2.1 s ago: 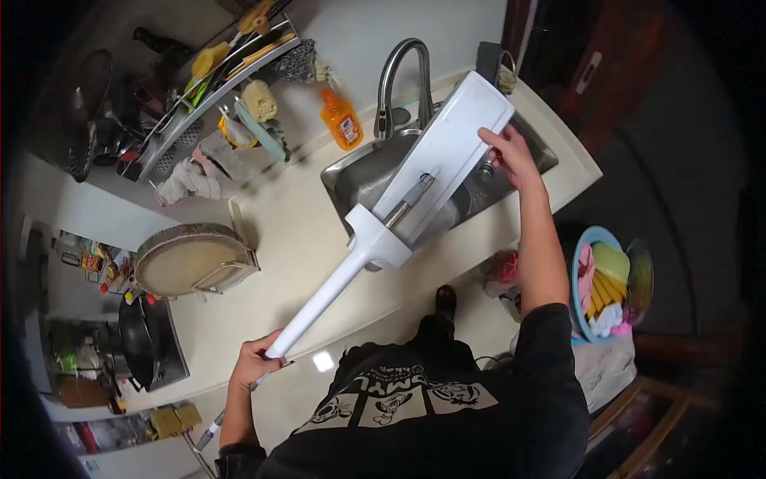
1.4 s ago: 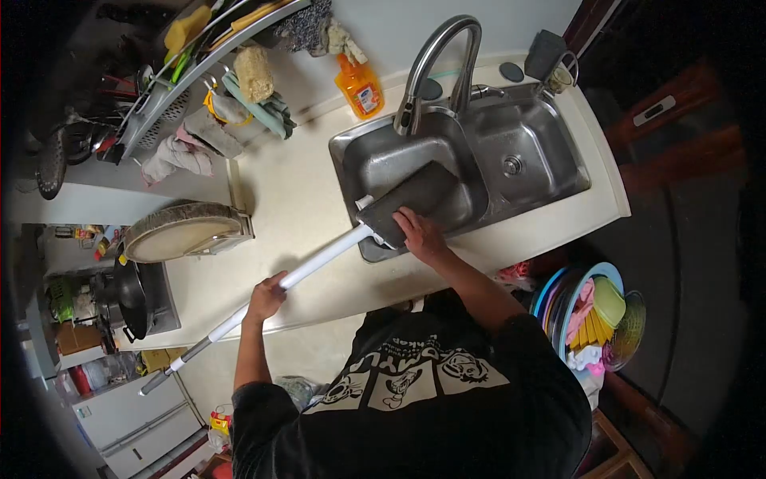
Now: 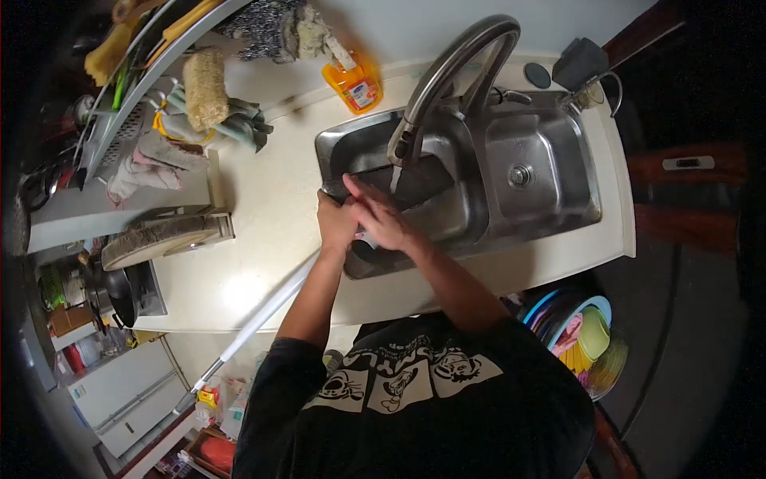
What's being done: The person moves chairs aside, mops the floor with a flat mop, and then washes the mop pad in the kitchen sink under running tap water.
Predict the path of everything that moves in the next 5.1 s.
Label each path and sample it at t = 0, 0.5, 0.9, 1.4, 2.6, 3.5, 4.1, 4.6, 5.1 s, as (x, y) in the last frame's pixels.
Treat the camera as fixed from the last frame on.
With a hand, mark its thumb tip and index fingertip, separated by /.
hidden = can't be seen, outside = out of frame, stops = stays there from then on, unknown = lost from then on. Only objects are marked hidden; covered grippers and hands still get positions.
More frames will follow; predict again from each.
white flat mop with grey pad: (385, 194) (384, 204) (384, 205) (382, 196) (387, 208) (410, 196) (410, 191) (397, 191) (385, 194)
left hand: (354, 195)/(341, 191) (372, 201)/(356, 195) (371, 207)/(357, 199) (357, 194)/(352, 188) (366, 216)/(354, 206) (379, 216)/(383, 196) (355, 166)/(376, 175) (360, 173)/(376, 184) (348, 186)/(361, 195)
right hand: (360, 208)/(353, 180) (415, 189)/(413, 179) (398, 186)/(398, 174) (390, 192)/(392, 177) (418, 153)/(419, 145) (360, 184)/(356, 167) (390, 198)/(386, 181) (414, 183)/(413, 171) (418, 159)/(426, 150)

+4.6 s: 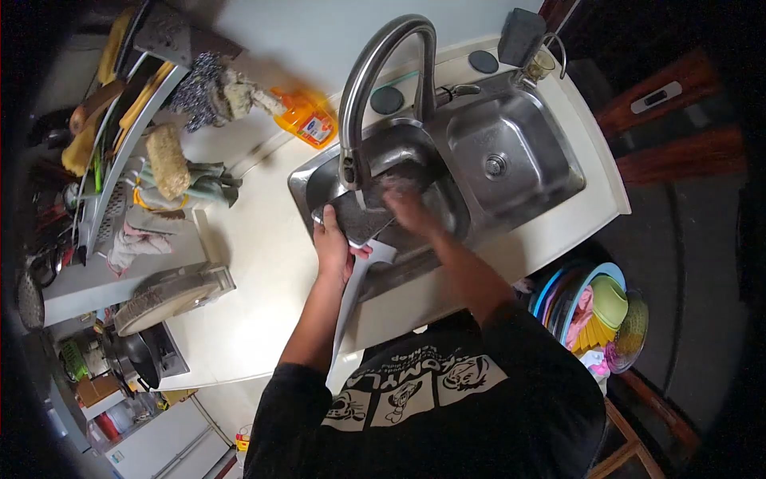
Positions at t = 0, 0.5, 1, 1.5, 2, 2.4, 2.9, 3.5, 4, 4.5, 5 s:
left hand: (325, 206)/(345, 212) (320, 220)/(336, 225) (337, 233)/(335, 228) (306, 223)/(343, 222) (322, 201)/(354, 203) (329, 201)/(351, 198) (342, 230)/(336, 215) (336, 228)/(337, 218) (328, 229)/(331, 221) (332, 222)/(341, 221) (325, 232)/(329, 228)
right hand: (386, 202)/(383, 190) (389, 176)/(396, 166) (387, 167)/(391, 158) (323, 231)/(317, 208) (352, 236)/(348, 203) (354, 229)/(348, 198) (380, 173)/(379, 162) (354, 210)/(357, 196) (397, 179)/(398, 168) (376, 207)/(377, 195) (391, 161)/(396, 153)

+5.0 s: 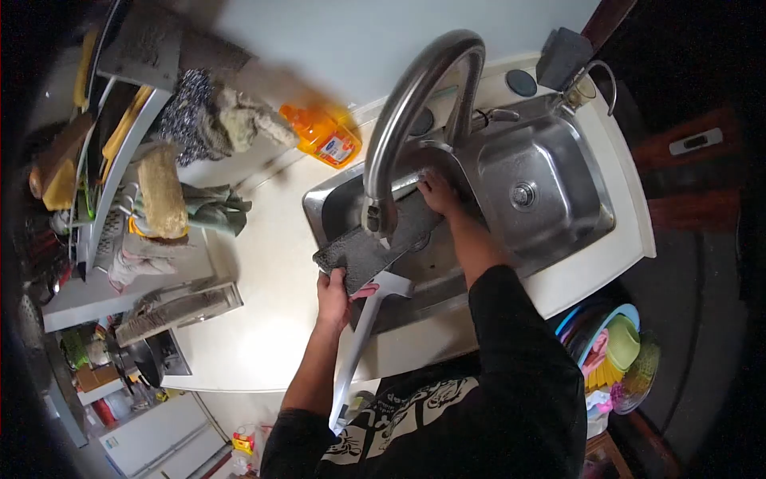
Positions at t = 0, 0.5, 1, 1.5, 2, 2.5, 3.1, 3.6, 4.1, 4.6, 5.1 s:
white flat mop with grey pad: (378, 244) (387, 244) (388, 240) (382, 245) (391, 241) (396, 258) (390, 246) (392, 222) (394, 237) (391, 238) (379, 264)
left hand: (340, 267)/(345, 261) (343, 273)/(365, 265) (352, 274)/(369, 265) (349, 273)/(365, 260) (356, 272)/(378, 261) (372, 290)/(384, 273) (376, 257)/(382, 250) (366, 223)/(372, 219) (378, 260)/(376, 246) (379, 270)/(376, 253) (337, 314)/(341, 291)
right hand: (415, 184)/(420, 175) (346, 261)/(346, 238) (367, 276)/(357, 250) (418, 187)/(425, 174) (342, 264)/(327, 249) (370, 295)/(350, 270) (428, 215)/(434, 197) (471, 161)/(479, 150) (499, 113)/(518, 104) (389, 261)/(382, 227) (429, 202)/(429, 192)

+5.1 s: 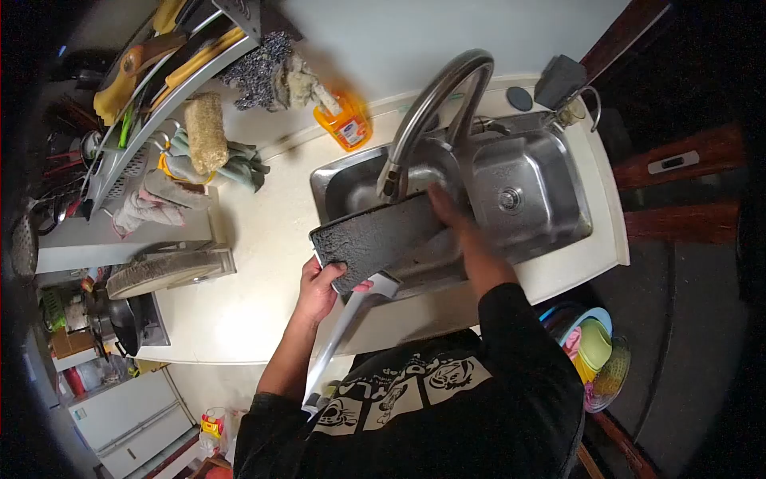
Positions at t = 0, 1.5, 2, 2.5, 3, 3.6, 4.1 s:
white flat mop with grey pad: (378, 237) (395, 222) (379, 231) (371, 238) (369, 233) (389, 236) (377, 237)
left hand: (344, 268)/(348, 250) (362, 264)/(361, 238) (360, 269)/(361, 243) (338, 275)/(343, 244) (309, 265)/(319, 239) (340, 251)/(348, 233) (323, 258)/(335, 238)
right hand: (426, 192)/(426, 184) (350, 232)/(342, 209) (399, 193)/(398, 180) (432, 183)/(436, 186) (448, 187)/(448, 195) (360, 235)/(355, 210) (441, 203)/(446, 207)

